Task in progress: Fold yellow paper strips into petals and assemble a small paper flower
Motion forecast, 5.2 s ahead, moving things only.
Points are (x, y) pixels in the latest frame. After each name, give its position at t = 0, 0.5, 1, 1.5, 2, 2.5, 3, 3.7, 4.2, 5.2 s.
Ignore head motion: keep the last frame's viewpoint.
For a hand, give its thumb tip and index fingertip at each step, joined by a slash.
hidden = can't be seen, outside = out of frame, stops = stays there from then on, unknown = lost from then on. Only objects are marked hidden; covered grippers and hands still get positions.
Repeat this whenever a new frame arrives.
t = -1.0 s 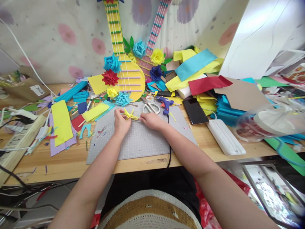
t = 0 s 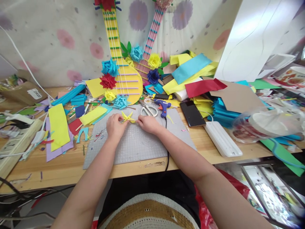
small yellow paper flower: (128, 118) (127, 117) (128, 116) (129, 117) (128, 117) (128, 118) (129, 118) (127, 116) (126, 113) (136, 114)
thin white stick: hidden hidden hidden hidden hidden hidden hidden (135, 124) (137, 115) hidden
left hand: (128, 120)/(123, 120) (128, 119)/(124, 118) (127, 119)/(121, 115) (128, 120)/(121, 114) (126, 120)/(120, 112) (126, 120)/(122, 113) (126, 121)/(121, 112) (124, 119)/(119, 112) (122, 119)/(119, 111) (133, 119)/(128, 114)
right hand: (137, 121)/(139, 122) (136, 122)/(138, 122) (136, 122)/(136, 123) (136, 122)/(137, 124) (135, 123)/(137, 125) (137, 121)/(138, 125) (137, 122)/(138, 127) (137, 125)/(139, 126) (141, 117)/(141, 118) (141, 117)/(142, 116)

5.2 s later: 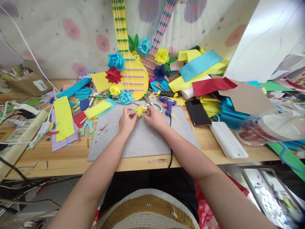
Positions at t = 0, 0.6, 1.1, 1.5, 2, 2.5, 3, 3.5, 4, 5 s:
left hand: (137, 115)/(132, 110) (136, 115)/(134, 110) (138, 116)/(136, 110) (139, 116)/(138, 110) (137, 115)/(132, 109) (135, 115)/(131, 108) (136, 118)/(133, 108) (138, 121)/(139, 113) (139, 119)/(139, 114) (137, 118)/(140, 116)
right hand: (145, 114)/(146, 112) (142, 114)/(146, 117) (143, 115)/(146, 116) (142, 116)/(146, 115) (147, 115)/(144, 112) (140, 114)/(142, 114) (143, 117)/(139, 116) (142, 118)/(139, 118) stops

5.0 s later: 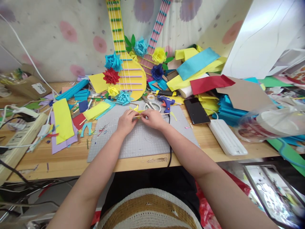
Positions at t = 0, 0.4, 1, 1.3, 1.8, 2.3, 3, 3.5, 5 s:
left hand: (136, 118)/(139, 116) (136, 118)/(139, 115) (137, 117)/(140, 113) (135, 117)/(136, 110) (135, 117)/(137, 113) (135, 117)/(137, 113) (135, 116)/(137, 114) (137, 116)/(139, 115) (137, 117)/(136, 116)

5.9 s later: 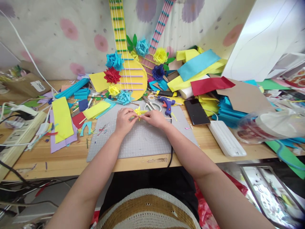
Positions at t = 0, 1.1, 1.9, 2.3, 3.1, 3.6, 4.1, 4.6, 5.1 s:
right hand: (139, 116)/(145, 122) (141, 115)/(139, 116) stops

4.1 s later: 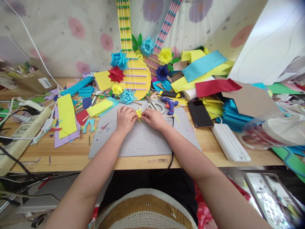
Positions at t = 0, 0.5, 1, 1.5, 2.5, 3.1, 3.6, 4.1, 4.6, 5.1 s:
thin white stick: (167, 116) (168, 116) (168, 117) (168, 121) (166, 124) stops

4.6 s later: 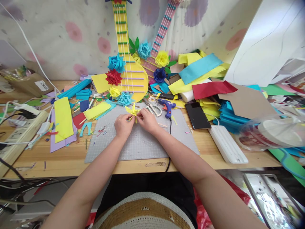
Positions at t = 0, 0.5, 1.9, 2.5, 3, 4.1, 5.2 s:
right hand: (138, 117)/(137, 117) (138, 116)/(137, 117) (138, 117)/(138, 116) (139, 118)/(139, 118) (138, 118)/(138, 119) (142, 116)/(144, 116) (143, 118)/(143, 117)

